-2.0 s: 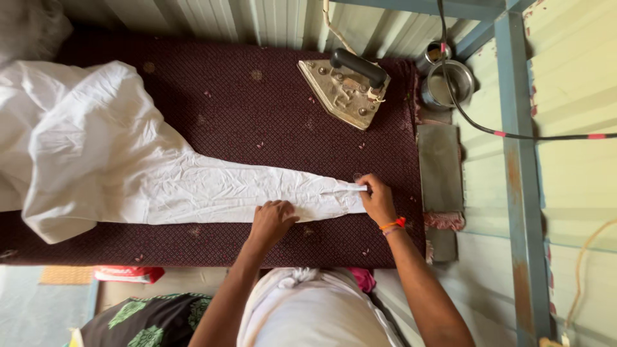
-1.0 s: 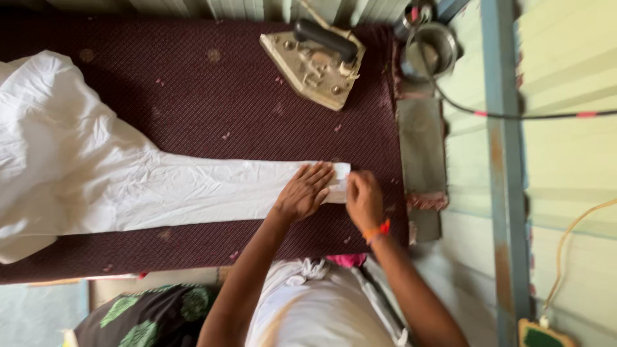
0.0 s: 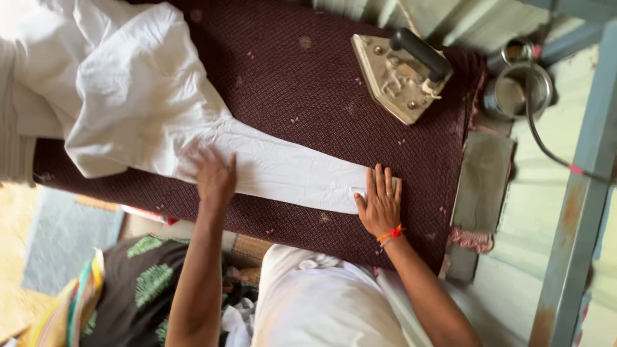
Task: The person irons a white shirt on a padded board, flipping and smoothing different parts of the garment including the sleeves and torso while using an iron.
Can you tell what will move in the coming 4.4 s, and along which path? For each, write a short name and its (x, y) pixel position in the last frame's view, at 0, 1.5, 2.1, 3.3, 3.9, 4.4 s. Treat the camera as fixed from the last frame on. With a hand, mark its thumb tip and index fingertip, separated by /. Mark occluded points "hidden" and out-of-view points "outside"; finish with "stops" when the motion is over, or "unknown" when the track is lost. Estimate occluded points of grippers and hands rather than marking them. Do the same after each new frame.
white shirt: (164, 106) (159, 113) (157, 110) (148, 100) stops
metal iron with black handle: (403, 75) (386, 129) (357, 215) (297, 168) (289, 162) (270, 169)
left hand: (266, 163)/(245, 148) (281, 195)/(285, 202) (249, 186)/(255, 194) (218, 185)/(226, 191) (184, 169)/(196, 173) (176, 170)/(186, 176)
right hand: (356, 194)/(371, 168) (401, 84)/(396, 104) (350, 216)/(359, 208) (277, 153)/(300, 158) (264, 146)/(282, 148) (238, 164)/(251, 156)

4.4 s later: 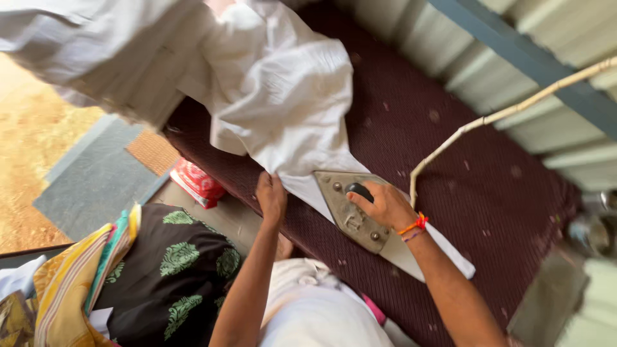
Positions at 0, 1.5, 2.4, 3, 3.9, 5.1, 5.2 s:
metal iron with black handle: (355, 206) (316, 172) (328, 177) (392, 239) (417, 240) (490, 200) (504, 178)
left hand: (274, 172)/(277, 180) (316, 239)/(304, 234) (331, 177)/(322, 166) (394, 235)/(395, 228) (343, 187)/(328, 157) (338, 206)/(333, 198) (349, 236)/(348, 233)
right hand: (350, 195)/(357, 191) (412, 255)/(434, 234) (331, 167)/(327, 153) (405, 238)/(405, 223) (414, 226)/(421, 230) (495, 213)/(511, 206) (477, 245)/(488, 238)

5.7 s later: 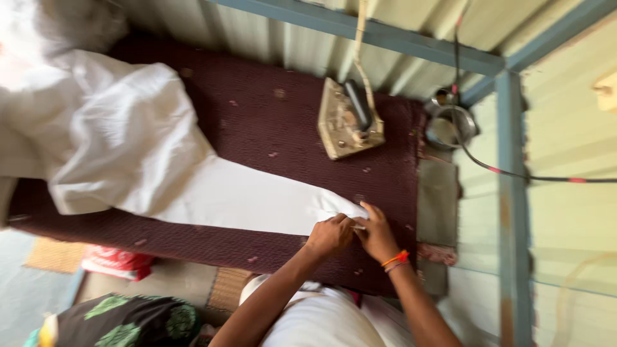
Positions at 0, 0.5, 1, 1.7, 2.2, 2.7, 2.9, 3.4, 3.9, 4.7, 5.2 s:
white shirt: (140, 149) (123, 144) (154, 178) (132, 171) (132, 171) (132, 171) (132, 171) (115, 166) (133, 168) stops
metal iron with black handle: (349, 118) (349, 118) (349, 118) (349, 118) (338, 137) (326, 220) (307, 220) (226, 176) (197, 153) (210, 164) (209, 173)
left hand: (348, 235)/(347, 223) (109, 230)/(107, 219) (150, 134)/(150, 136) (287, 199)/(278, 174) (289, 193)/(282, 170) (250, 179)/(236, 158) (238, 187)/(236, 174) (183, 143)/(182, 141) (168, 213)/(172, 196) (202, 190)/(193, 186) (203, 165)/(194, 162)
right hand: (361, 231)/(355, 218) (382, 143)/(378, 140) (359, 218)/(361, 218) (373, 165)/(388, 153) (355, 117)/(356, 132) (328, 229)/(334, 219) (307, 229)/(316, 218) (226, 177)/(242, 172) (190, 137)/(209, 139) (336, 213)/(349, 194) (335, 214)/(346, 194)

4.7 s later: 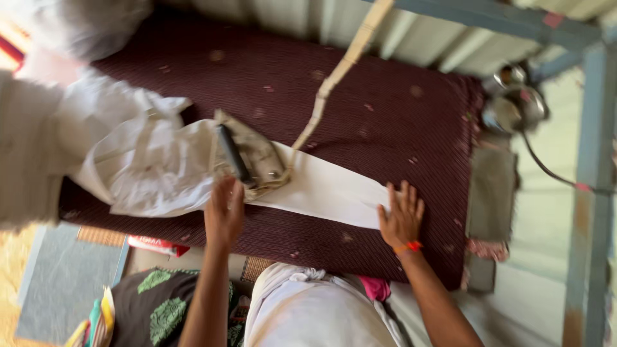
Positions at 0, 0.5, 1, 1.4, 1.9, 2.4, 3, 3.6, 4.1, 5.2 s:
white shirt: (159, 159) (159, 159) (159, 159) (159, 159) (159, 159) (159, 159) (159, 159) (159, 159) (159, 159) (173, 151)
metal iron with black handle: (247, 156) (244, 163) (294, 191) (345, 203) (391, 214) (395, 206) (393, 188) (390, 267) (441, 259) (478, 205)
left hand: (241, 185)/(231, 180) (238, 155)/(228, 152) (283, 199)/(288, 188) (342, 209)/(349, 200) (402, 230)/(391, 210) (257, 159)/(234, 138) (289, 202)/(284, 190) (287, 204)/(283, 192) (282, 203)/(280, 191) (202, 208)/(196, 201)
right hand: (377, 204)/(391, 182) (377, 205)/(389, 183) (388, 218)/(395, 198) (407, 220)/(424, 206) (422, 233)/(431, 221) (405, 193)/(411, 190) (407, 170)/(406, 177) (420, 263)/(407, 268) (480, 256)/(464, 263) (470, 178)/(503, 151)

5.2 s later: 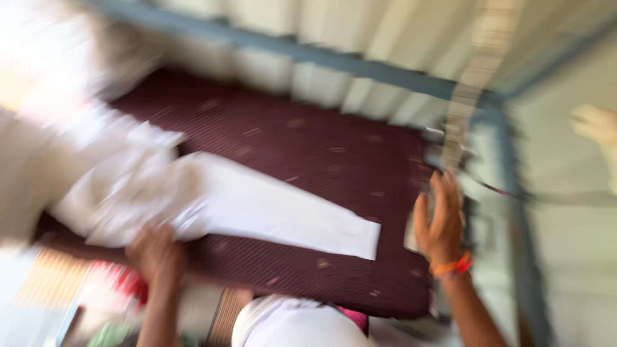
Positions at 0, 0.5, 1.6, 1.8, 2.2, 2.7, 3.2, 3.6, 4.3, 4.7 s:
white shirt: (159, 188) (204, 205) (210, 290) (218, 264) (241, 238) (301, 211) (322, 253) (249, 190) (241, 158) (249, 193)
left hand: (182, 242)/(177, 236) (225, 232)/(221, 214) (270, 309)/(275, 285) (262, 279)/(267, 265) (245, 252)/(254, 241) (289, 283)/(281, 278) (136, 323)/(128, 293) (187, 266)/(156, 243) (220, 262)/(217, 260) (220, 288)/(228, 281)
right hand: (419, 200)/(440, 177) (401, 260)/(422, 257) (295, 285)/(276, 260) (311, 255)/(293, 249) (359, 211)/(351, 200) (416, 221)/(439, 197) (390, 119)/(425, 37) (258, 263)/(251, 229) (299, 181)/(298, 183) (277, 253)/(274, 249)

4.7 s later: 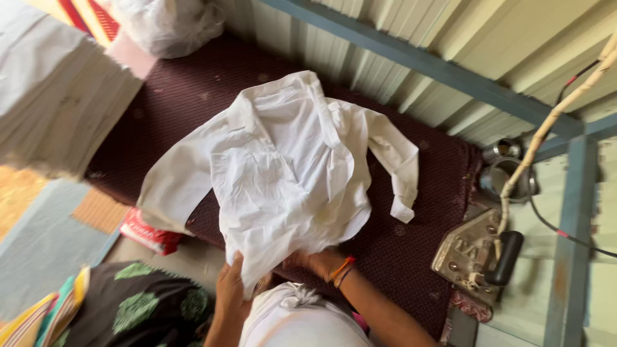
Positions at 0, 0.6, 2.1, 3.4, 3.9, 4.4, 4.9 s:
white shirt: (284, 173) (283, 202) (224, 121) (315, 180) (277, 159) (281, 169) (290, 171)
left hand: (238, 256)/(247, 251) (208, 291)/(220, 285) (187, 252)/(197, 241) (237, 185)/(235, 184) (188, 190)/(178, 186) (311, 232)/(311, 230) (334, 280)/(331, 277)
right hand: (297, 238)/(296, 233) (357, 278)/(351, 263) (381, 31)/(378, 33) (284, 117)/(285, 114) (256, 129)/(254, 111) (409, 189)/(410, 180) (393, 152)/(400, 156)

